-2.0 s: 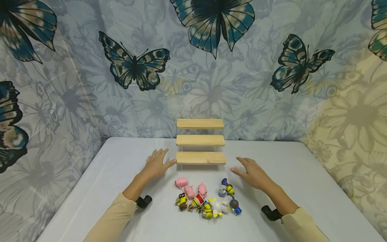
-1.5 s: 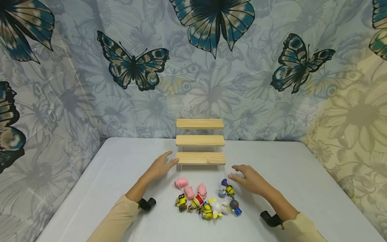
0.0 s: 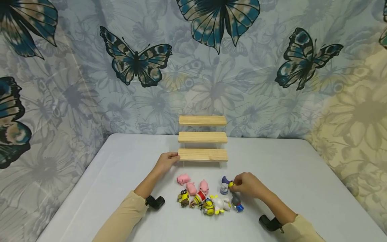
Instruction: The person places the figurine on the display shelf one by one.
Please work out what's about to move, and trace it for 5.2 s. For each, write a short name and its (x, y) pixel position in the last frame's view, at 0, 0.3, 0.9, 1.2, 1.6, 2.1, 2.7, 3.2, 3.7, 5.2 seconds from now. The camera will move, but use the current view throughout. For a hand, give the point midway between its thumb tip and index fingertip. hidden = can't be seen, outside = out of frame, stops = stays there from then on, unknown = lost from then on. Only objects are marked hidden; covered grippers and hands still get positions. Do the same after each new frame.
yellow minion figurine with purple cape: (229, 184) (228, 180) (231, 179) (231, 179) (230, 179) (229, 177) (223, 163) (213, 154) (201, 150) (188, 152)
right hand: (237, 191) (237, 185) (234, 177) (235, 182) (236, 181) (235, 178) (228, 163) (219, 154) (206, 149) (203, 152)

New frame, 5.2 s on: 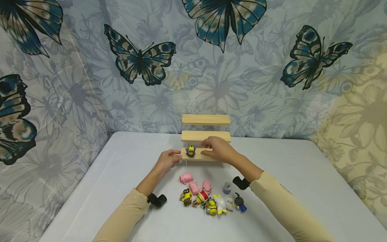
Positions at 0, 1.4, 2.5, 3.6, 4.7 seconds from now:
small lavender and white figurine: (227, 188) (227, 189) (226, 186) (224, 172) (212, 153)
right hand: (206, 151) (231, 188) (230, 185) (230, 173) (214, 155)

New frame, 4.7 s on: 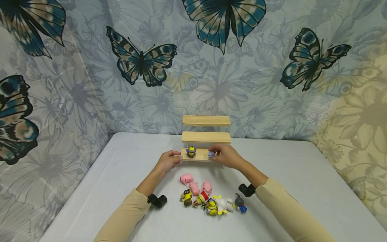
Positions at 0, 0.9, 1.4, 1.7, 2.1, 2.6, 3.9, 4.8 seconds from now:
small lavender and white figurine: (212, 154) (202, 150) stops
right hand: (215, 156) (206, 152) (206, 151) (213, 149) (223, 159) (233, 177) (243, 206) (245, 205)

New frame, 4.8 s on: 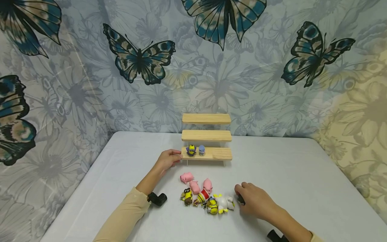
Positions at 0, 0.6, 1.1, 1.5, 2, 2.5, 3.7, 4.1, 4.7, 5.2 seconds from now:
dark gray and blue figurine: (241, 199) (241, 196) (241, 194) (242, 190) (240, 183) (240, 173) (217, 151) (214, 149) stops
right hand: (246, 204) (247, 199) (244, 200) (243, 194) (242, 185) (241, 175) (220, 150) (217, 150) (217, 147) (224, 146)

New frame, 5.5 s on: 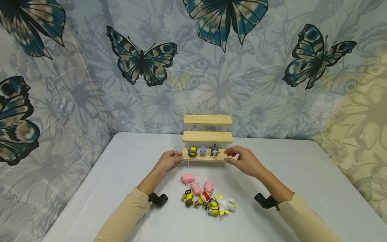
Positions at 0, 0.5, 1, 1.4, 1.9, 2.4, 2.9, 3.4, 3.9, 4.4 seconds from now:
white and yellow long-eared figurine: (225, 206) (225, 206) (225, 206) (225, 206) (223, 205) (222, 205) (221, 199) (222, 195) (222, 198) (227, 196)
right hand: (230, 157) (233, 176) (230, 191) (230, 202) (230, 209) (228, 209) (229, 204) (226, 199) (226, 200) (230, 197)

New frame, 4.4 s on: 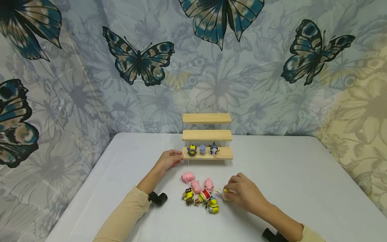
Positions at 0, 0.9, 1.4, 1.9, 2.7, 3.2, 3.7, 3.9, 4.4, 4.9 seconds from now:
white and yellow long-eared figurine: (226, 194) (235, 161) (233, 150) (227, 145) stops
right hand: (230, 195) (243, 160) (242, 147) (238, 143) (234, 141) (239, 138) (237, 146) (230, 157) (219, 179) (215, 188)

